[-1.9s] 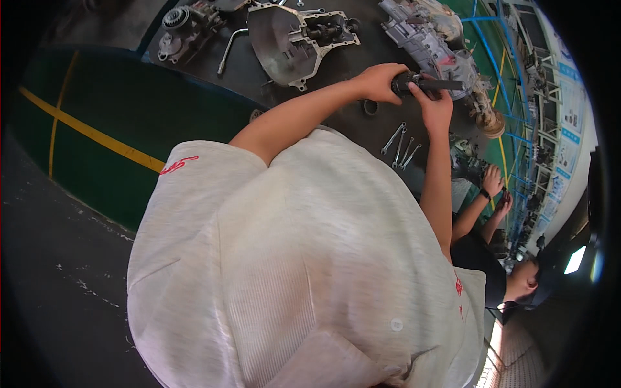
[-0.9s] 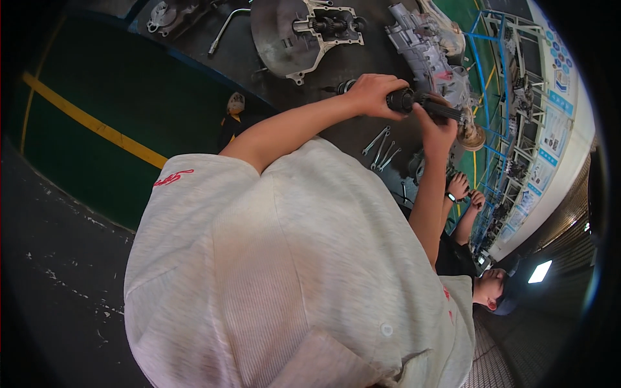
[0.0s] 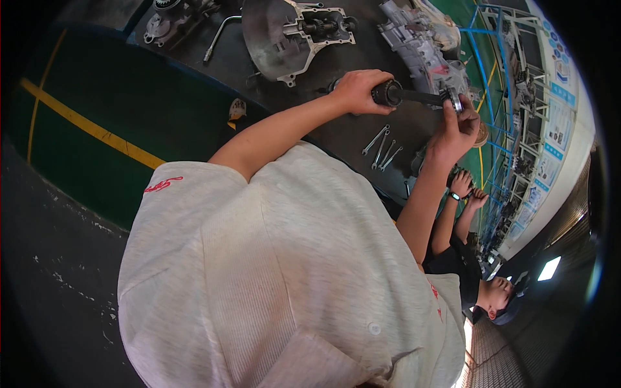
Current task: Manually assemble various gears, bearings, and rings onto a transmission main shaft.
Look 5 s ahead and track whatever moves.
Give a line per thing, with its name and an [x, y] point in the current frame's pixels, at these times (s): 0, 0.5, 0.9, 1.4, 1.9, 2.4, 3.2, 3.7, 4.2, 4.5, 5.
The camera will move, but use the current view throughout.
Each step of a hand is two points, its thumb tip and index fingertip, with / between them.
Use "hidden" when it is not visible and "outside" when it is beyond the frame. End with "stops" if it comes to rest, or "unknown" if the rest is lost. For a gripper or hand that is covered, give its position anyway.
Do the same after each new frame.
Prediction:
splined transmission main shaft with gears: [384, 93] [387, 95] [389, 97] [385, 94] [384, 105] [383, 105] [385, 103] [386, 94] [379, 83] [387, 77] [379, 80]
helical gear with shiny collar: [452, 101] [406, 99] [424, 105] [496, 123] [452, 111] [449, 123] [385, 104] [384, 93] [380, 82] [375, 70] [369, 66]
left hand: [390, 108]/[391, 80] [390, 110]/[393, 81] [392, 113]/[396, 85] [388, 110]/[390, 82] [386, 122]/[392, 95] [385, 122]/[391, 96] [373, 105]/[383, 89] [380, 100]/[391, 85] [369, 82]/[383, 49] [442, 66]/[421, 70] [434, 60]/[413, 60]
right hand: [443, 102]/[462, 111] [388, 102]/[410, 89] [409, 103]/[429, 95] [491, 124]/[505, 124] [441, 107]/[459, 126] [434, 116]/[451, 137] [376, 100]/[396, 98] [371, 87]/[391, 85] [363, 80]/[385, 72] [355, 61]/[382, 58] [356, 60]/[382, 61]

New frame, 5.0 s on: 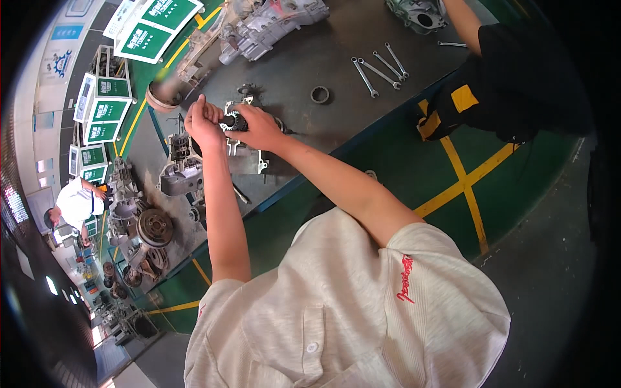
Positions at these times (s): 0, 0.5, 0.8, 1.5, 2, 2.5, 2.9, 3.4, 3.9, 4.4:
splined transmission main shaft with gears: [239, 122] [240, 120] [236, 118] [176, 102] [223, 128] [226, 136] [239, 131] [261, 122] [266, 113] [266, 131]
helical gear with shiny collar: [236, 122] [229, 117] [223, 115] [149, 112] [200, 130] [213, 134] [229, 128] [237, 107] hidden hidden
left hand: [200, 96]/[203, 117] [193, 89]/[195, 111] [173, 90]/[177, 107] [99, 125]/[104, 135] [148, 129]/[155, 138] [165, 113]/[170, 132] [179, 107]/[186, 129] [207, 84]/[213, 110] [228, 95]/[235, 113] [243, 120]/[244, 135]
right hand: [227, 137]/[233, 109] [220, 133]/[232, 105] [241, 179]/[254, 164] [321, 237]/[324, 236] [338, 238]/[341, 237] [293, 150]/[301, 127] [272, 141]/[273, 134] [282, 135]/[282, 131] [298, 130]/[295, 123] [284, 117]/[275, 130]

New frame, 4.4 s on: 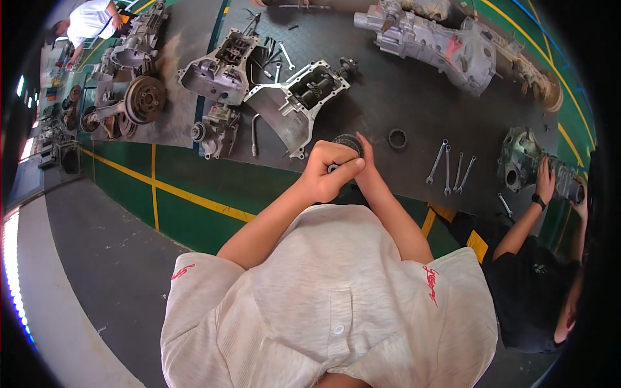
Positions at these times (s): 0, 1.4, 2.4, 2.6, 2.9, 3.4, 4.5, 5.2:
splined transmission main shaft with gears: [344, 150] [328, 164] [329, 159] [328, 163] [331, 159] [335, 163] stops
left hand: [358, 165]/[342, 171] [347, 174]/[340, 147] [329, 155]/[331, 161] [326, 157]/[330, 160] [325, 158]/[330, 158] [336, 161]/[339, 162] [340, 163]/[342, 164] [332, 161]/[335, 160]
right hand: [359, 132]/[342, 135] [342, 138]/[334, 140] [342, 137]/[333, 141] [341, 139]/[332, 143] [350, 139]/[340, 141] [346, 140]/[332, 143] [350, 158]/[350, 149] [342, 174]/[336, 136]

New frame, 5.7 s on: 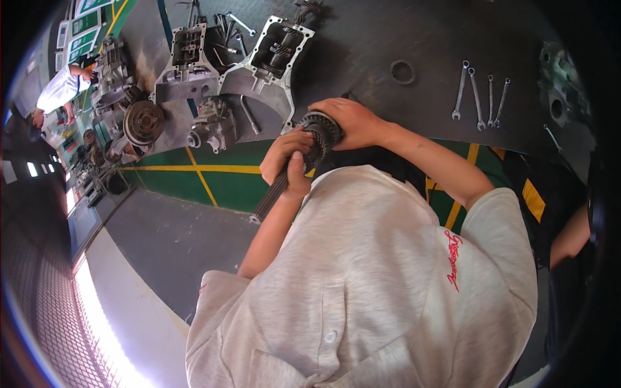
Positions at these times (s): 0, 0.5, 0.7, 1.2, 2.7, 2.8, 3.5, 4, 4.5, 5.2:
splined transmission main shaft with gears: [313, 141] [316, 140] [317, 141] [317, 141] [295, 121] [294, 114] [321, 81] [334, 71] [312, 83] [335, 90]
helical gear with shiny collar: hidden hidden hidden hidden hidden hidden [321, 83] [333, 74] [313, 86] [332, 93]
small steel sleeve: hidden hidden hidden hidden hidden hidden hidden [285, 74] [443, 64] [420, 99]
left hand: [297, 154]/[303, 148] [300, 156]/[306, 149] [303, 156]/[310, 151] [301, 154]/[309, 150] [232, 95]/[261, 100] [232, 96]/[248, 84] [356, 91]/[302, 48] [358, 89]/[326, 62] [340, 96]/[313, 72] [353, 107]/[328, 81]
right hand: [329, 143]/[312, 111] [331, 141]/[316, 110] [334, 140]/[318, 107] [332, 141]/[318, 106] [289, 114]/[283, 87] [290, 112]/[285, 86] [304, 92]/[302, 75] [267, 95]/[260, 67] [425, 72]/[433, 62] [339, 119]/[334, 65]

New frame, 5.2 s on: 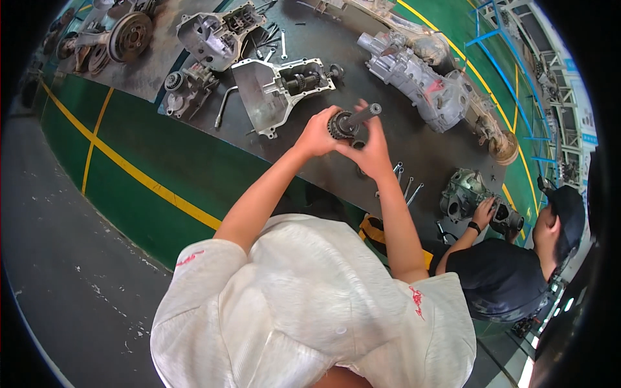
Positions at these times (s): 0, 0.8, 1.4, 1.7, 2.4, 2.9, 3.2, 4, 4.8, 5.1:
dark splined hub gear: hidden [394, 147] [349, 171] [347, 171] [347, 171] [347, 171] [347, 171] [419, 130] [389, 121] [356, 128]
small dark bearing ring: hidden hidden hidden hidden [460, 114] [375, 155] [370, 159] stops
right hand: [340, 140]/[364, 109] [379, 141]/[393, 141] [344, 169]/[357, 161] [341, 143]/[354, 128] [434, 114]/[447, 102] [369, 156]/[375, 153] [364, 163]/[376, 155] [396, 145]/[426, 118] [395, 145]/[389, 97] [361, 146]/[357, 111]

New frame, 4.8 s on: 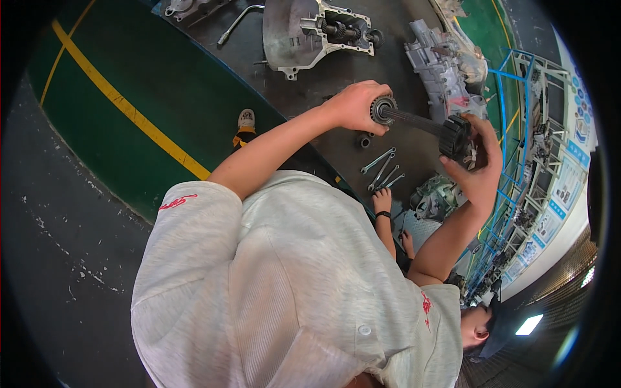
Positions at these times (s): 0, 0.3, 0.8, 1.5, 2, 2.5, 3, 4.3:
splined transmission main shaft with gears: [385, 111] [384, 109] [388, 106] [392, 109] [392, 111] [366, 93] [360, 97] [393, 111]
dark splined hub gear: [456, 139] [407, 117] [394, 109] [400, 113] [396, 114] [365, 94] [358, 96] [394, 112]
small steel sleeve: [364, 142] [364, 142] [364, 142] [364, 142] [361, 140] [359, 139] [356, 137] [408, 123]
left hand: [383, 129]/[388, 102] [382, 127]/[388, 100] [385, 123]/[390, 97] [385, 122]/[397, 96] [385, 130]/[409, 99] [368, 114]/[380, 93] [362, 115]/[376, 95] [390, 126]/[398, 101]
right hand: [444, 158]/[465, 117] [401, 136]/[414, 101] [384, 122]/[401, 95] [380, 112]/[405, 112] [376, 112]/[403, 106] [367, 127]/[382, 118] [345, 138]/[363, 134] [385, 122]/[407, 103]

